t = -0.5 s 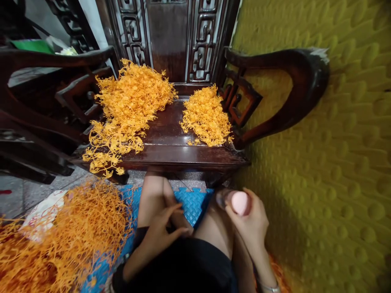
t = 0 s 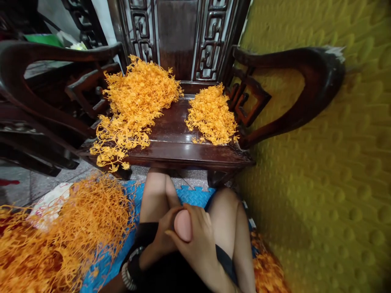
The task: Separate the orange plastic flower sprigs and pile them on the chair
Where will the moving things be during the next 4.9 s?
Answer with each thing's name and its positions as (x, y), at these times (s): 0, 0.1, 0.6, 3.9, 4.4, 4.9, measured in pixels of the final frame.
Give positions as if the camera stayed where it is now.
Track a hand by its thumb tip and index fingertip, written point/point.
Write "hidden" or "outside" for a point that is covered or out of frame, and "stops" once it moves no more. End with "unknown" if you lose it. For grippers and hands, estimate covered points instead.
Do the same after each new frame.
clear bottle with pink lid: (182, 225) (177, 224) (165, 241) (155, 243) (151, 228) (150, 227)
left hand: (185, 227)/(183, 210) (180, 227)/(177, 211) (170, 238)/(169, 223) unknown
right hand: (175, 225)/(184, 206) (170, 224)/(176, 211) (158, 243)/(161, 223) (142, 281)/(143, 216) (137, 280)/(131, 265) (143, 250)/(149, 221)

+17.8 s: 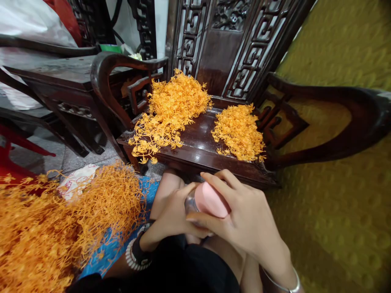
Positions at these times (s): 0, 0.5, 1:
right hand: (192, 210)/(203, 178) (260, 217)/(214, 181) (297, 203)/(233, 186)

